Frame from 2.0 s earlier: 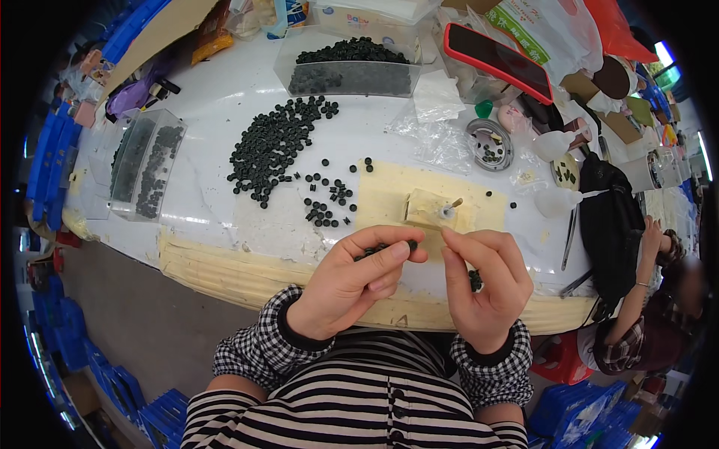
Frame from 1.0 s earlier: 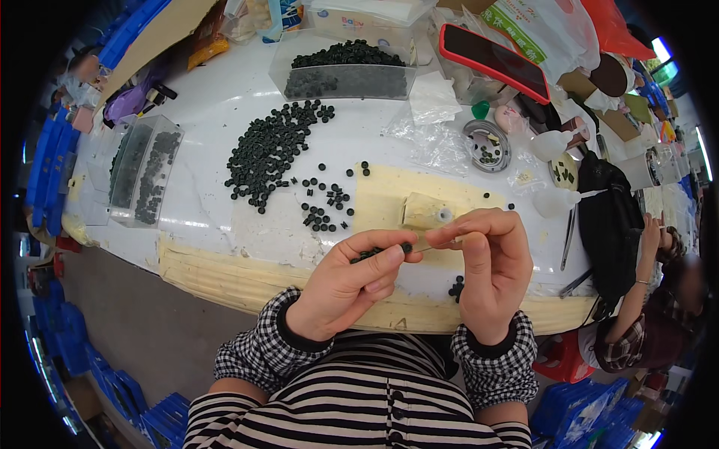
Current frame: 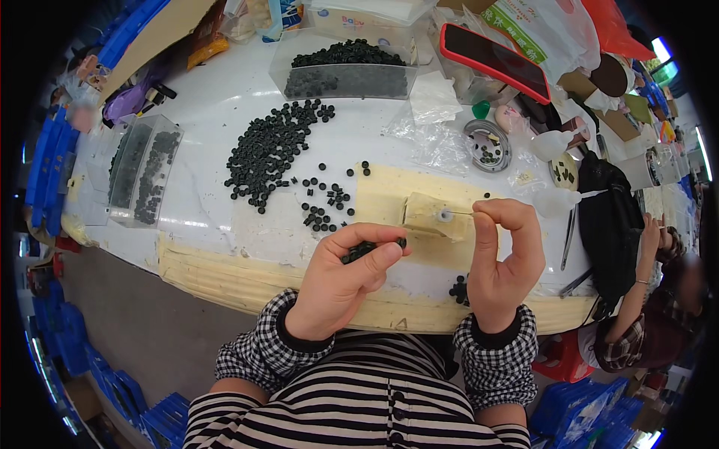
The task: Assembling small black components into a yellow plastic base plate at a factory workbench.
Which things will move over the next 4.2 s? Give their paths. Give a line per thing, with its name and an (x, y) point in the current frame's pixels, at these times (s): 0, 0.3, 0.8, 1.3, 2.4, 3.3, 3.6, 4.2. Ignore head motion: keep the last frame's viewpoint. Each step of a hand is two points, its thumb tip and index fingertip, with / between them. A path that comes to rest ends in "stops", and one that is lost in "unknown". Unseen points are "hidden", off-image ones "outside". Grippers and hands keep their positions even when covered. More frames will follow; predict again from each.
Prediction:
handful of small black parts: (358, 251) (347, 254) (349, 268) (349, 266) (345, 270) (333, 263) (282, 236) (376, 276)
left hand: (389, 250)/(400, 231) (388, 251)/(394, 237) (400, 260)/(405, 236) (397, 257)/(403, 233) (394, 262)/(404, 241) (379, 250)/(383, 231) (313, 217)/(319, 200) (381, 245)/(408, 227)
right hand: (475, 214)/(483, 212) (463, 223)/(473, 204) (417, 276)/(414, 246) (415, 276)/(411, 247) (415, 278)/(409, 253) (412, 275)/(406, 247) (434, 269)/(434, 238) (419, 269)/(415, 250)

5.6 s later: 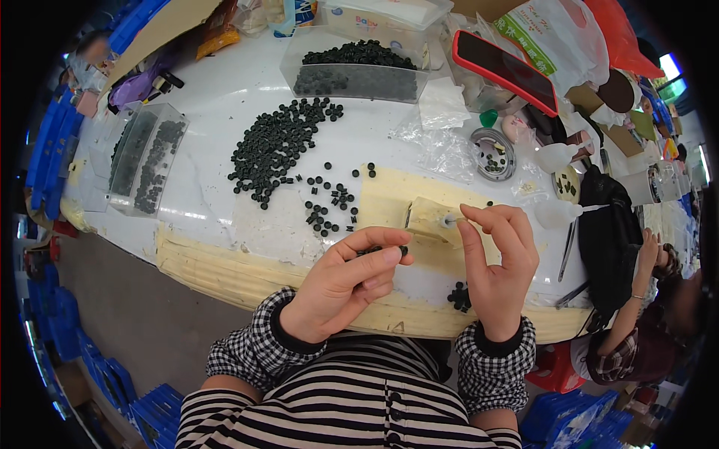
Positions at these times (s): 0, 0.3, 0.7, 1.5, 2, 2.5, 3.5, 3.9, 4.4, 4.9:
thin needle applicator with tan handle: (457, 219) (464, 258) (436, 259) (467, 219) (459, 218) stops
handful of small black parts: (368, 251) (373, 281) (377, 284) (360, 259) (361, 263) (360, 267) (350, 267) stops
small round black part: (403, 250) (401, 261) (405, 263) (402, 257) (408, 259) (419, 257) (410, 255) stops
left hand: (388, 248)/(406, 239) (389, 244)/(406, 267) (394, 246)/(411, 266) (390, 244)/(400, 262) (395, 254)/(402, 262) (406, 269)/(414, 250) (399, 264)/(403, 247) (399, 271)/(403, 254) (398, 271)/(403, 255) unknown
right hand: (465, 229)/(472, 211) (480, 256)/(488, 245) (451, 256)/(448, 247) (474, 225)/(481, 218) (414, 273)/(419, 252) (421, 267)/(426, 249) (414, 280)/(413, 257) stops

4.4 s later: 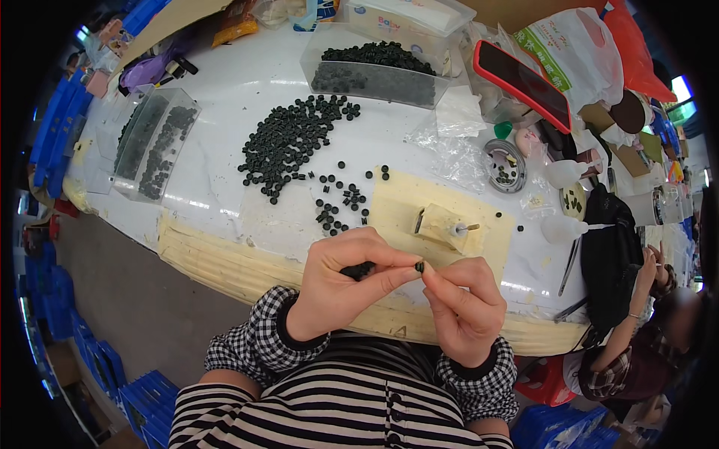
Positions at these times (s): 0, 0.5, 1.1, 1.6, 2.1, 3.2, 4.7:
handful of small black parts: (357, 271) (358, 269) (358, 268) (358, 266) (357, 269) (356, 269) (382, 275)
right hand: (422, 291)/(422, 267) (423, 287)/(424, 266) (435, 287)/(447, 281) (433, 281)/(433, 256) (421, 288)/(419, 260) (424, 289)/(418, 265) (425, 282)/(420, 265)

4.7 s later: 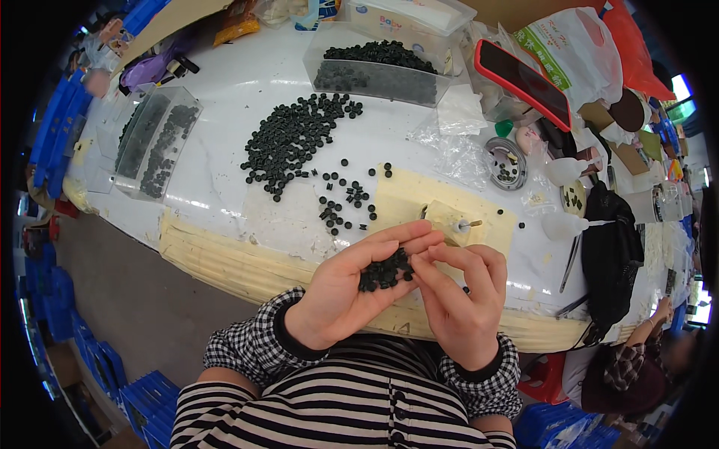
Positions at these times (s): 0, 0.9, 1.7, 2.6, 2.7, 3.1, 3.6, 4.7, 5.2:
thin needle applicator with tan handle: (473, 223) (473, 223) (448, 264) (481, 225) (472, 225) stops
handful of small black parts: (385, 272) (382, 255) (386, 287) (375, 291) (376, 291) (373, 262) (372, 267) (364, 279) (359, 279)
left hand: (389, 240)/(425, 230) (401, 255)/(419, 244) (405, 247)/(428, 266) (403, 246)/(423, 264) (403, 246)/(423, 263) (405, 249)/(420, 261) (415, 271)/(426, 258) (412, 271)/(421, 248) (410, 271)/(422, 251)
right hand: (428, 279)/(424, 261) (485, 233)/(491, 215) (456, 260)/(461, 254) (488, 229)/(497, 226) (476, 229)/(488, 222) (426, 275)/(435, 255) (429, 271)/(441, 258) (425, 281)/(427, 256) (424, 286)/(426, 261)

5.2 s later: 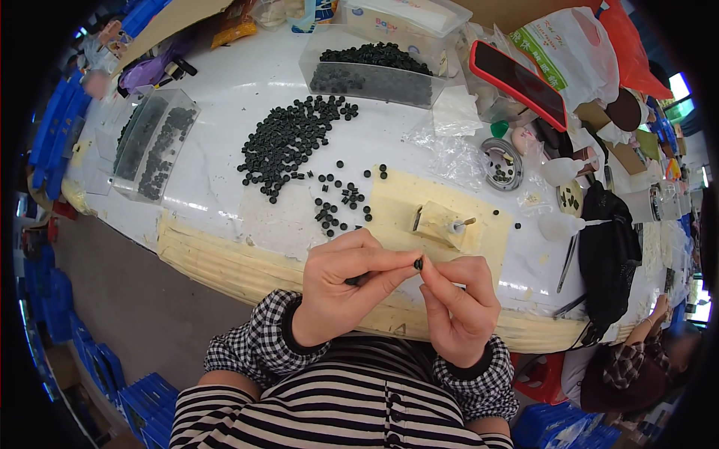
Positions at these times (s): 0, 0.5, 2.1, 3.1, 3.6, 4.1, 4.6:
handful of small black parts: (354, 280) (355, 271) (351, 277) (351, 276) (351, 278) (351, 278) (332, 256)
small round black part: (418, 264) (417, 261) (419, 267) (419, 270) (419, 271) (417, 270) (387, 236)
left hand: (405, 271)/(416, 251) (403, 270)/(410, 253) (403, 278)/(415, 256) (403, 277)/(417, 255) (402, 277)/(418, 257) (402, 281)/(414, 260) (374, 250)/(380, 233)
right hand: (419, 287)/(421, 261) (422, 286)/(422, 262) (424, 289)/(421, 269) (423, 289)/(420, 269) (423, 290)/(418, 272) (423, 290)/(416, 271) (436, 281)/(437, 255)

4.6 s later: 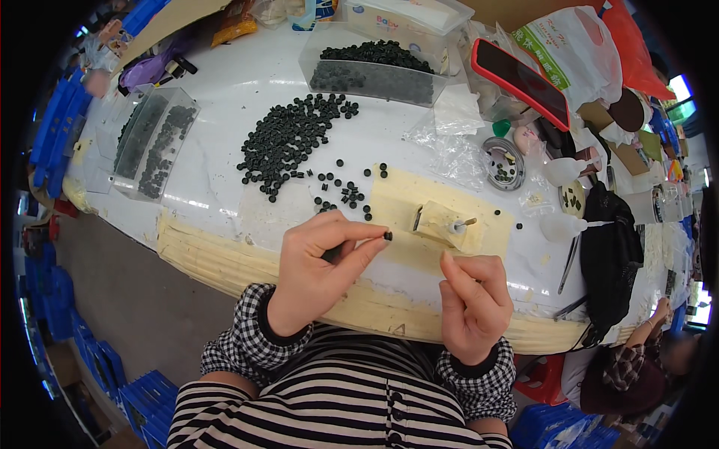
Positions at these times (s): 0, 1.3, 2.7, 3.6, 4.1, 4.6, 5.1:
thin needle applicator with tan handle: (467, 222) (467, 222) (467, 222) (464, 219) (453, 259) (448, 258) (472, 224)
handful of small black parts: (331, 255) (389, 282) (375, 263) (375, 283) (373, 265) (373, 264) (369, 257)
left hand: (374, 249)/(381, 233) (396, 252)/(428, 238) (408, 262)/(423, 247) (399, 245)/(424, 245) (407, 255)/(429, 248) (407, 255)/(432, 246) (398, 253)/(415, 242)
right hand: (436, 281)/(438, 255) (431, 277)/(419, 251) (435, 272)/(435, 256) (471, 224)/(480, 208) (474, 255)/(471, 246) (462, 252)/(464, 246) (482, 224)/(491, 223)

